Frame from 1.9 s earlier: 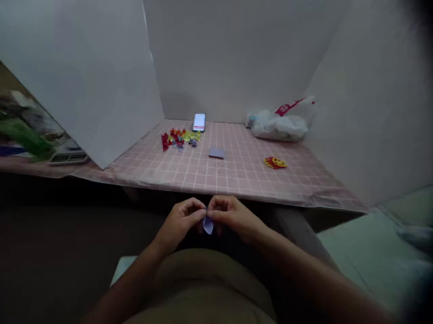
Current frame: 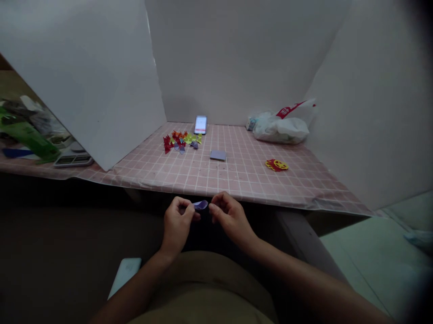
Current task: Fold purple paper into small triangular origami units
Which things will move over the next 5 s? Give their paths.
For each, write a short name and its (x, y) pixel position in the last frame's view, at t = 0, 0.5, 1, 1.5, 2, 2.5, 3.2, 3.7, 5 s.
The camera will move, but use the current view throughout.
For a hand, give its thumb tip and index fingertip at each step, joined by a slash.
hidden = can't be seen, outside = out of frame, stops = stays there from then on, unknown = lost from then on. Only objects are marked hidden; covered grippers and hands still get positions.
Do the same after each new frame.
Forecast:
purple origami paper: (200, 206) (204, 209) (205, 208) (207, 209) (206, 211) (205, 216) (205, 217) (203, 218) (202, 220)
left hand: (195, 204)/(192, 207) (201, 211)/(197, 216) (205, 214)/(201, 219) (207, 218)/(204, 223) (203, 210)/(201, 211) (203, 208)/(205, 210) (206, 212)/(206, 211) (203, 210)/(205, 211) (204, 212)/(205, 214)
right hand: (208, 206)/(212, 207) (209, 206)/(211, 207) (209, 207)/(211, 208) (207, 208)/(212, 210) (209, 207)/(211, 210) (205, 211)/(208, 213) (205, 213)/(207, 213) (204, 213)/(208, 214) (204, 214)/(207, 217)

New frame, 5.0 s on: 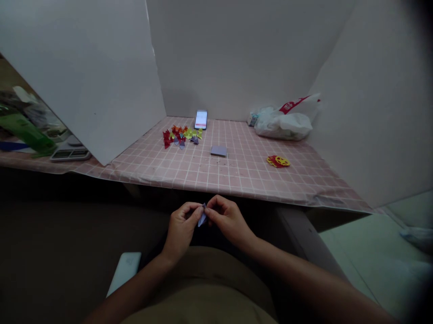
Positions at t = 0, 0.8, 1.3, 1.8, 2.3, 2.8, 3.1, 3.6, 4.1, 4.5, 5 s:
purple origami paper: (202, 216) (203, 218) (204, 219) (205, 220) (209, 210) (201, 207) (198, 208) (202, 215) stops
left hand: (204, 208)/(206, 210) (205, 209)/(205, 213) (206, 211)/(206, 215) (206, 211)/(207, 219) (209, 223)/(202, 208) (199, 207)/(197, 205) (196, 207)/(194, 204) (201, 209)/(200, 211) (201, 210)/(199, 213) stops
right hand: (204, 209)/(208, 213) (206, 209)/(208, 216) (206, 210)/(207, 214) (207, 208)/(209, 215) (215, 200)/(216, 207) (208, 209)/(212, 216) (203, 208)/(209, 218) (200, 211)/(206, 214) (201, 209)/(207, 216) (201, 211)/(207, 217) (203, 214)/(206, 220)

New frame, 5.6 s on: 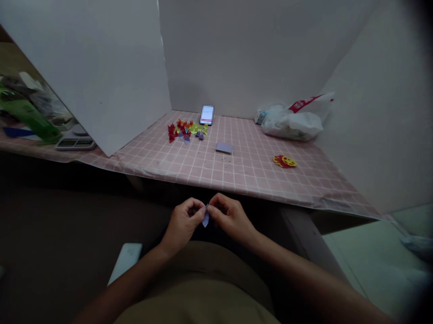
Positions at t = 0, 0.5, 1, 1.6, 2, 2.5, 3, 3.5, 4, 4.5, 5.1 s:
purple origami paper: (206, 217) (207, 221) (212, 209) (213, 213) (212, 212) (210, 212) (204, 205) (207, 208) (207, 212) (208, 211) (207, 206)
left hand: (207, 208)/(205, 212) (211, 213)/(208, 215) (205, 204)/(209, 204) (215, 215)/(213, 215) (214, 215)/(210, 215) (211, 215)/(208, 216) (203, 207)/(202, 207) (202, 206)/(202, 204) (207, 209)/(204, 205) (210, 211)/(203, 203) (203, 205)/(201, 203)
right hand: (208, 208)/(210, 212) (209, 208)/(214, 217) (212, 199)/(216, 206) (209, 202)/(216, 208) (210, 200)/(215, 207) (210, 199)/(215, 206) (206, 204)/(210, 209) (208, 206)/(212, 211) (207, 203)/(212, 207) (209, 202)/(215, 211) (211, 199)/(216, 208)

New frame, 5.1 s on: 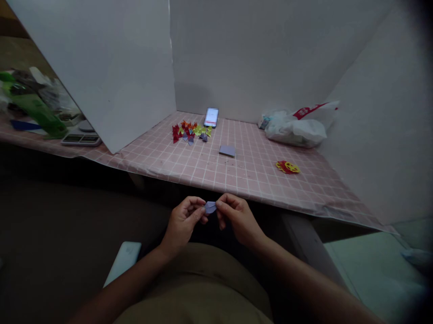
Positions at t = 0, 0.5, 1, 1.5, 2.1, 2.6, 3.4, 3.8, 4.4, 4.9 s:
purple origami paper: (210, 208) (209, 207) (208, 206) (210, 209) (211, 218) (211, 221) (209, 213) stops
left hand: (207, 207)/(204, 205) (209, 212)/(206, 206) (207, 209)/(205, 203) (209, 209)/(204, 204) (209, 211)/(206, 214) stops
right hand: (215, 201)/(219, 210) (216, 200)/(220, 210) (214, 202)/(218, 211) (213, 202)/(217, 210) (209, 208)/(211, 215) (208, 212)/(213, 216) (211, 205)/(212, 212) (208, 208)/(212, 213) stops

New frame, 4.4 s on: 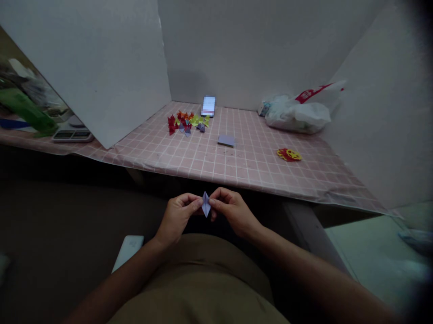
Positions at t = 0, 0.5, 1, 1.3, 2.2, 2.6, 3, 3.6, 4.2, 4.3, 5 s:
purple origami paper: (206, 204) (206, 205) (205, 208) (206, 210) (203, 206) (205, 213) (201, 205) (202, 202) (204, 201) (204, 204) (206, 205)
left hand: (206, 200)/(204, 203) (207, 200)/(205, 204) (208, 203)/(207, 205) (209, 205)/(208, 208) (206, 201)/(204, 203) (208, 206)/(206, 198) (202, 200)/(199, 193) (200, 199)/(196, 192) (206, 203)/(203, 205) (203, 200)/(204, 205) (205, 202)/(204, 210)
right hand: (207, 200)/(213, 204) (206, 201)/(213, 205) (206, 202)/(211, 207) (207, 202)/(211, 206) (202, 205)/(209, 210) (203, 212)/(210, 215) (201, 210)/(209, 215) (204, 203)/(210, 209) (207, 200)/(211, 206) stops

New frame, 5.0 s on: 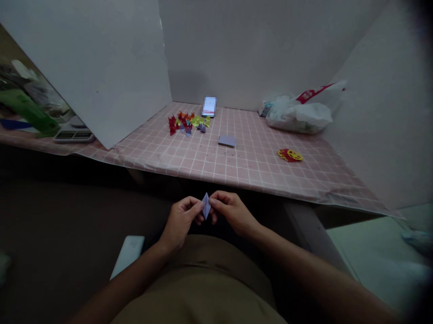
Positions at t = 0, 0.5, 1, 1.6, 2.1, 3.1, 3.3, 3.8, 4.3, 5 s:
purple origami paper: (206, 206) (206, 208) (205, 209) (206, 210) (208, 218) (210, 207) (205, 200) (207, 210) (204, 205) (204, 204)
left hand: (206, 203)/(205, 210) (207, 204)/(207, 210) (205, 203)/(205, 210) (206, 204)/(205, 211) (211, 209)/(208, 217) (211, 206)/(205, 219) (207, 207)/(202, 214) (211, 207)/(206, 215) (205, 204)/(205, 209) (204, 203)/(205, 208)
right hand: (207, 199)/(211, 208) (206, 201)/(211, 210) (206, 202)/(209, 210) (207, 203)/(210, 212) (206, 203)/(212, 212) (212, 194)/(217, 206) (211, 201)/(206, 191) (207, 202)/(212, 208) (207, 202)/(210, 209) (208, 204)/(208, 207)

